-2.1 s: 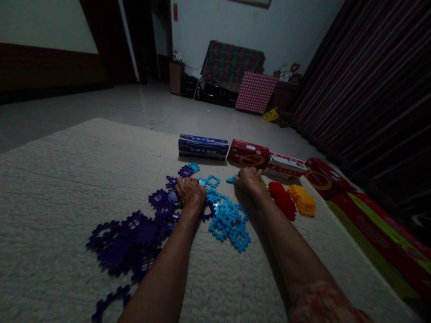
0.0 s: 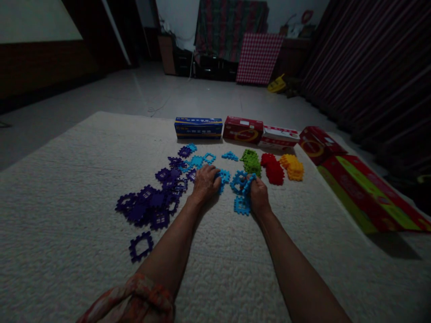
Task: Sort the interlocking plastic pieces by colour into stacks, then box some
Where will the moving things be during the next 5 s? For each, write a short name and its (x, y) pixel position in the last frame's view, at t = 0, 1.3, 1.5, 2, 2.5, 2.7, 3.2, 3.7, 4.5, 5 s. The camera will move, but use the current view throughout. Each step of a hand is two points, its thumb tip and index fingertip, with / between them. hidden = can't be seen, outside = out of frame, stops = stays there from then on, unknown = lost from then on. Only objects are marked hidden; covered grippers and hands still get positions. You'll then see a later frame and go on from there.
light blue square frame piece: hidden hidden hidden hidden (225, 186) (228, 184) (228, 163) (230, 155) stops
left hand: (220, 178)/(222, 173) (221, 175)/(225, 171) (220, 173)/(222, 174) (214, 169)/(219, 168) (213, 168)/(218, 166) stops
right hand: (248, 176)/(245, 181) (232, 185)/(232, 179) (229, 186)/(229, 180) (222, 199)/(223, 180) (226, 194)/(223, 179) (229, 193)/(225, 177) (227, 169)/(224, 158) (230, 159)/(229, 149) (232, 162)/(228, 154) (227, 175)/(225, 172)

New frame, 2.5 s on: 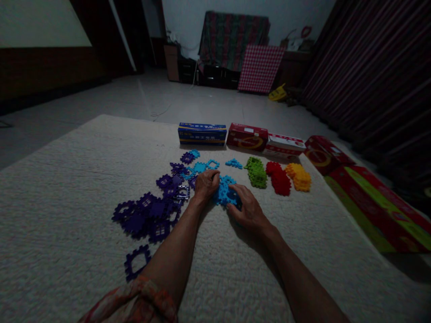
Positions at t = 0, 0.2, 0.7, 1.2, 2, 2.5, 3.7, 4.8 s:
light blue square frame piece: (229, 195) (232, 193) (231, 170) (233, 161) (232, 163) (233, 162) hidden hidden
light blue square piece: hidden hidden hidden hidden hidden (231, 182) (235, 161) (236, 162)
left hand: (216, 174)/(221, 173) (216, 175)/(222, 174) (215, 173)/(221, 172) (216, 173)/(221, 172) (215, 173)/(221, 172) (215, 173)/(220, 171) (215, 173)/(220, 171) (201, 166)/(205, 164)
right hand: (230, 204)/(227, 187) (233, 202)/(229, 185) (230, 177)/(227, 164) (233, 165)/(231, 155) (235, 169)/(231, 160) (230, 182)/(227, 179) (238, 168)/(233, 154) (213, 171)/(211, 164)

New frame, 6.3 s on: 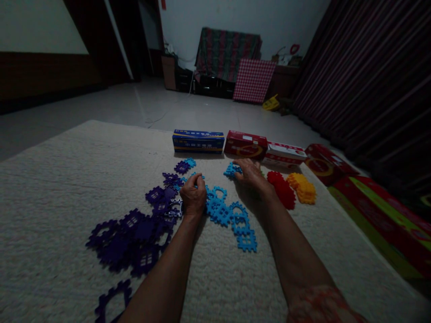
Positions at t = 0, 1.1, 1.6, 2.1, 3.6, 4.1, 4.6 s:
light blue cut-out piece: hidden (202, 183) (206, 181) (209, 175) (233, 170) hidden hidden
light blue solid square piece: hidden hidden hidden hidden (204, 187) (226, 165) (233, 166)
left hand: (199, 178)/(203, 176) (188, 179)/(192, 171) (191, 180)/(193, 172) (193, 179)/(195, 172) (188, 183)/(190, 174) stops
right hand: (237, 173)/(231, 165) (212, 184)/(203, 185) (215, 188)/(210, 188) (208, 182)/(206, 173) (201, 188)/(206, 179) (222, 167)/(225, 159) (230, 167)/(235, 163)

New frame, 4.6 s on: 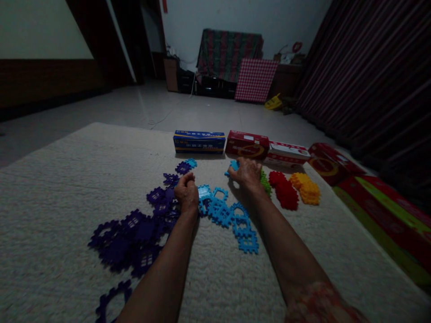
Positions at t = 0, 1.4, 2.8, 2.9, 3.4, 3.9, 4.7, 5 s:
light blue window piece: hidden (224, 208) (236, 191) (236, 184) (233, 175) (232, 175) (234, 175) hidden
left hand: (190, 182)/(192, 174) (200, 185)/(207, 180) (207, 187)/(214, 182) stops
right hand: (231, 167)/(236, 163) (223, 212)/(217, 202) (234, 198)/(233, 182) (236, 191)/(234, 175) (236, 181)/(232, 166) (236, 180)/(232, 166) (222, 192)/(222, 192) (226, 185)/(226, 184)

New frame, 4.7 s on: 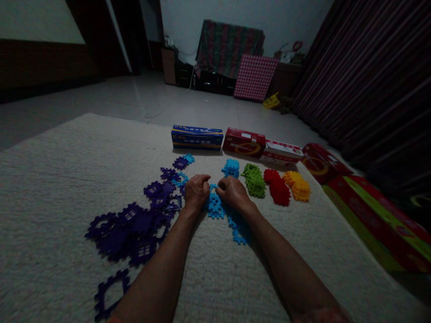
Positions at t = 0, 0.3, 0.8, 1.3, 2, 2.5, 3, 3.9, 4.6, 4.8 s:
light blue arch piece: (215, 190) (218, 186) (230, 174) (230, 173) (231, 173) (231, 173) hidden hidden hidden hidden
light blue lattice piece: (215, 208) (215, 208) (215, 208) (215, 208) (215, 206) (215, 201) (229, 172) hidden hidden hidden
light blue square frame piece: hidden hidden hidden hidden hidden hidden (207, 202) (207, 202) (216, 187) (222, 187)
left hand: (203, 182)/(211, 178) (203, 183)/(211, 178) (204, 183)/(211, 179) (204, 183)/(211, 179) (196, 179)/(204, 174) (196, 178)/(204, 174) (197, 179)/(204, 174) (194, 177)/(200, 171) stops
right hand: (218, 188)/(218, 188) (223, 181)/(223, 179) (234, 170)/(233, 168) (235, 170)/(234, 168) (215, 211)/(213, 190) (213, 209)/(213, 198) (230, 180)/(228, 168) (223, 180)/(219, 173) (218, 184)/(213, 176) (225, 181)/(222, 178)

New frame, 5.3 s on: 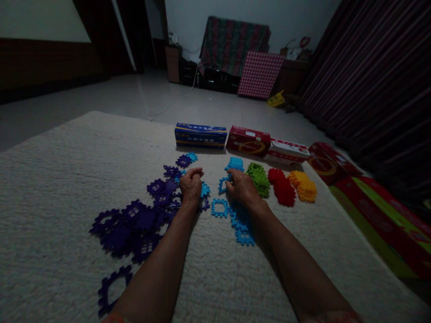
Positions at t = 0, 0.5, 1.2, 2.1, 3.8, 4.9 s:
light blue square frame piece: (225, 186) (234, 176) (235, 176) (235, 176) hidden hidden
light blue square tile: (205, 190) (205, 190) (205, 190) (205, 191) (235, 176) hidden
left hand: (197, 176)/(202, 170) (197, 176)/(202, 170) (197, 176)/(202, 170) (198, 176)/(201, 169) (199, 176)/(202, 169) (183, 171)/(185, 163)
right hand: (228, 181)/(224, 174) (237, 174)/(236, 173) (240, 174)/(241, 171) (213, 196)/(202, 193) (243, 176)/(232, 173) (223, 173)/(215, 170)

